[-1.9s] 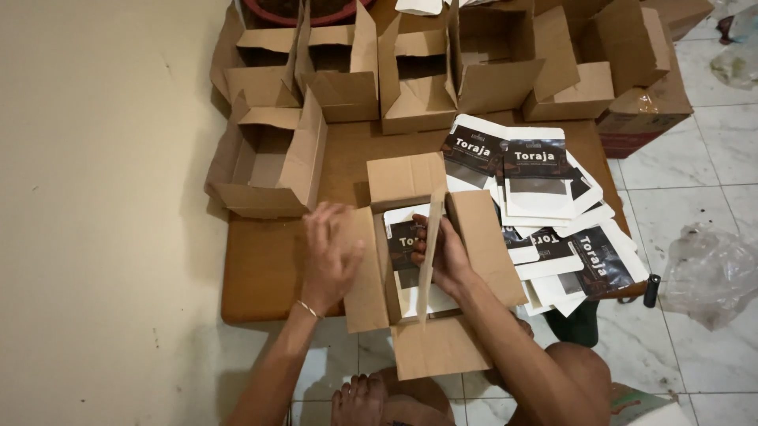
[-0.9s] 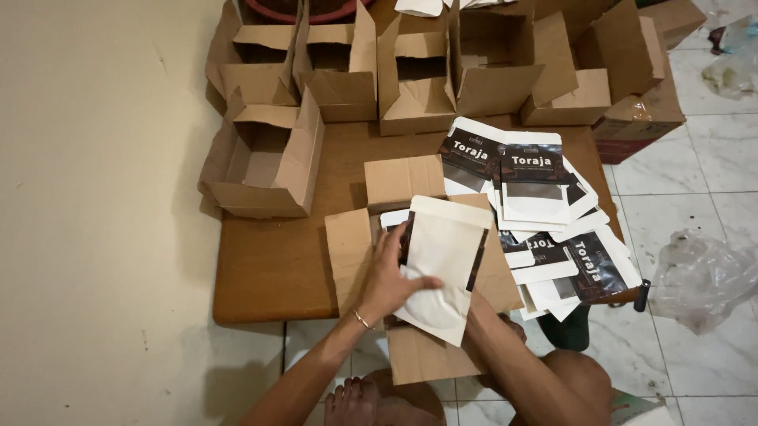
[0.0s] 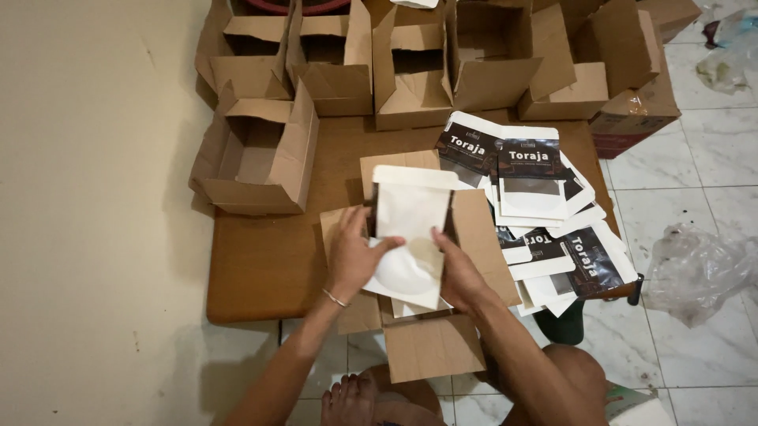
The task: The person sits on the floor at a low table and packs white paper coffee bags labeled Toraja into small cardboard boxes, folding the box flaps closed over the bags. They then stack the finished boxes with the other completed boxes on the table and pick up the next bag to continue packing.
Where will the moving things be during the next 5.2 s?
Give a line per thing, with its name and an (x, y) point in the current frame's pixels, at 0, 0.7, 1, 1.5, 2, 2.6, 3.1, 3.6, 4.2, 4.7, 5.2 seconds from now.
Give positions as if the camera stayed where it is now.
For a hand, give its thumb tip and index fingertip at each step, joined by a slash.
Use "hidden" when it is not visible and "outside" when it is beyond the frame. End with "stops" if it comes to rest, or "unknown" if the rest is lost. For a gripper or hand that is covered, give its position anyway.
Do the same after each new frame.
white Toraja paper coffee bag: (410, 234) (424, 232) (422, 236) (418, 244) stops
left hand: (408, 242)/(381, 215) (403, 237)/(394, 227) (395, 225)/(399, 225) (383, 213)/(399, 237) (396, 210)/(399, 232) (410, 219)/(397, 238) (412, 220)/(401, 236) stops
right hand: (446, 222)/(417, 229) (433, 235)/(464, 189) (435, 236)/(454, 191) (431, 246)/(455, 194) (432, 248)/(456, 194) (430, 252)/(449, 196) (431, 252)/(450, 196) (431, 247)/(445, 191) (420, 252)/(414, 205) (423, 247)/(418, 202) (419, 249)/(432, 197)

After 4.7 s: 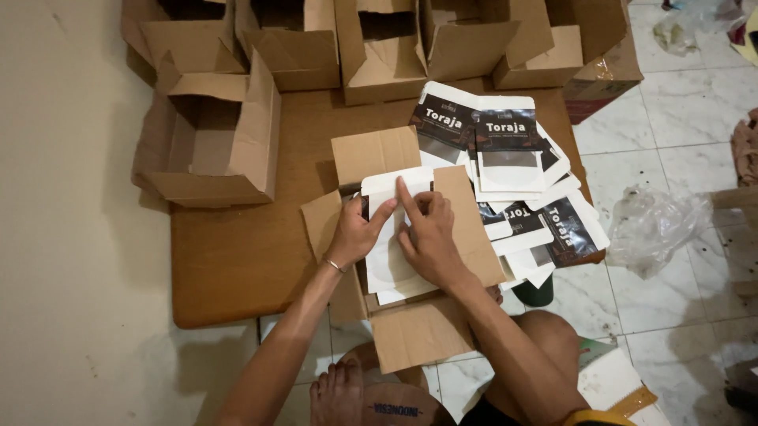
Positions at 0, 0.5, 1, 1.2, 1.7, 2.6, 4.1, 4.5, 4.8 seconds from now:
left hand: (394, 202)/(381, 224) (392, 202)/(383, 219) (393, 204)/(386, 219) (395, 203)/(387, 219) (394, 210)/(390, 218) (388, 213)/(387, 217) (381, 220)/(388, 217) (377, 225)/(388, 219) (377, 219)/(384, 219)
right hand: (403, 227)/(396, 179) (398, 229)/(411, 173) (395, 235)/(392, 186) (396, 233)/(404, 179) (400, 231)/(418, 176) (394, 237)/(386, 187) (390, 239)/(369, 200) (392, 241)/(369, 208) (400, 239)/(390, 186)

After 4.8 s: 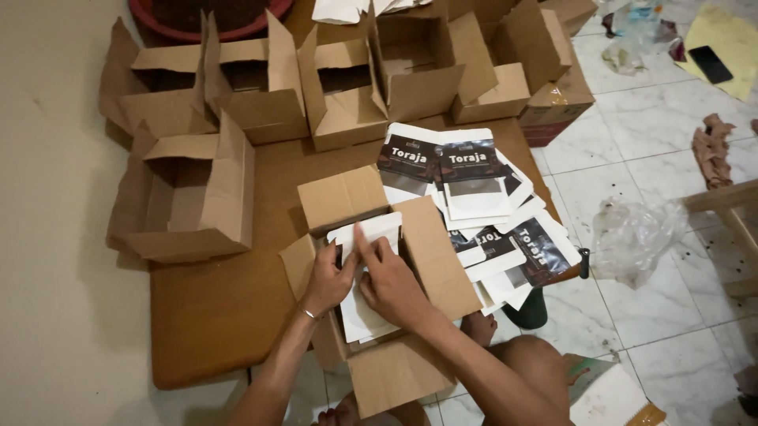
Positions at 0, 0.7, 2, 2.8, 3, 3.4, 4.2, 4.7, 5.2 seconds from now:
white Toraja paper coffee bag: (372, 277) (375, 275) (366, 267) (363, 263) (369, 262) (367, 264) (366, 269) (358, 266) (358, 260)
left hand: (347, 259)/(354, 259) (353, 256)/(360, 258) (346, 249)/(345, 266) (349, 239)/(343, 269) (354, 240)/(354, 258) (351, 242)/(346, 266) (353, 244)/(347, 264) (345, 242)/(343, 262) (342, 236)/(336, 241)
right hand: (368, 277)/(351, 228) (371, 281)/(351, 240) (361, 273)/(342, 231) (380, 261)/(368, 219) (382, 257)/(387, 203) (378, 254)/(380, 203) (383, 258)/(386, 211) (380, 246)/(384, 208) (371, 246)/(373, 216)

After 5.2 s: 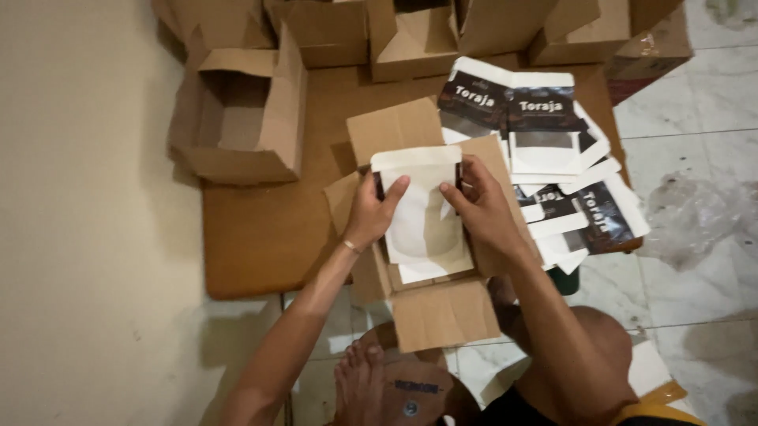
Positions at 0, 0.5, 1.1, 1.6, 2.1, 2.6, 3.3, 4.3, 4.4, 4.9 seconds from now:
white Toraja paper coffee bag: (420, 206) (428, 200) (433, 215) (431, 213) (426, 210) (429, 207) (421, 207) (421, 202) stops
left hand: (408, 177)/(398, 182) (416, 192)/(400, 147) (422, 202)/(416, 157) (422, 194)/(404, 147) (421, 199)/(413, 158) (427, 202)/(419, 155) (429, 207)/(415, 155) (429, 210)/(421, 164) (428, 207)/(426, 165) (425, 205)/(411, 153)
right hand: (438, 193)/(445, 160) (460, 181)/(456, 170) (444, 208)/(446, 197) (443, 219)/(444, 205) (431, 224)/(431, 216) (428, 222)/(427, 213) (435, 222)/(431, 194) (422, 205)/(426, 190) stops

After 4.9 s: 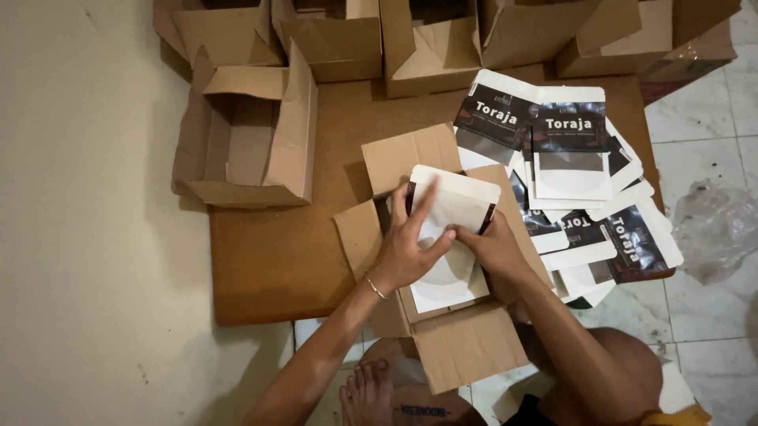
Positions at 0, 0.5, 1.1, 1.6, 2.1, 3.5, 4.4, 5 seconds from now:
white Toraja paper coffee bag: (450, 231) (445, 233) (439, 240) (438, 231) (453, 250) (446, 243) (456, 245) (457, 225)
left hand: (454, 238)/(440, 181) (452, 237)/(448, 191) (457, 238)/(446, 190) (450, 234)/(455, 183) (453, 277)/(474, 211) (458, 251)/(499, 201) (465, 258)/(488, 193) (458, 255)/(498, 201)
right hand: (448, 236)/(453, 217) (448, 240)/(450, 218) (449, 236)/(452, 211) (449, 228)/(449, 197) (465, 248)/(464, 219) (481, 235)/(497, 192) (495, 243)/(506, 202) (492, 240)/(496, 200)

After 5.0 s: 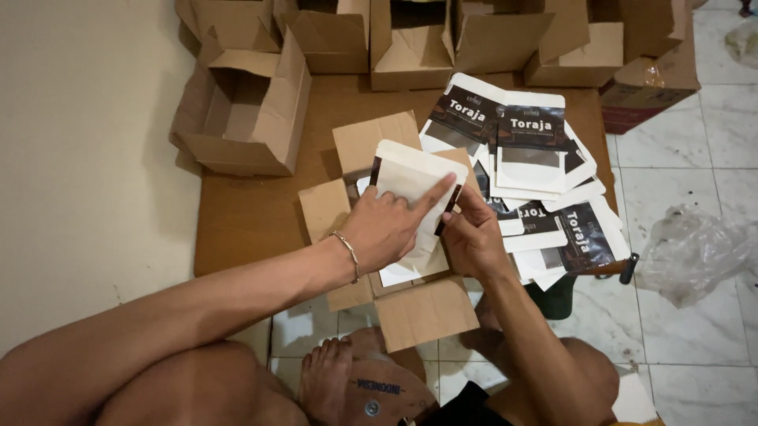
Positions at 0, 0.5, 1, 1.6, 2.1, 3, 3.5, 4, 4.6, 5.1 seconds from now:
white Toraja paper coffee bag: (412, 199) (412, 202) (416, 196) (418, 199) (426, 211) (421, 212) (428, 212) (432, 211) (433, 211) (416, 209)
left hand: (411, 226)/(444, 173) (414, 228)/(439, 166) (406, 219)/(424, 156) (400, 212)/(412, 143) (410, 222)/(438, 168) (396, 228)/(420, 171) (393, 225)/(418, 172) (388, 215)/(421, 168) (384, 224)/(402, 167) (354, 197)/(344, 140)
right hand: (445, 217)/(449, 180) (447, 215)/(451, 180) (450, 212)/(459, 173) (453, 215)/(460, 177) (447, 212)/(441, 193) (445, 199)/(438, 197) (453, 198)/(448, 201) (455, 200)/(452, 200) (447, 203)/(449, 195) (433, 212)/(440, 196)

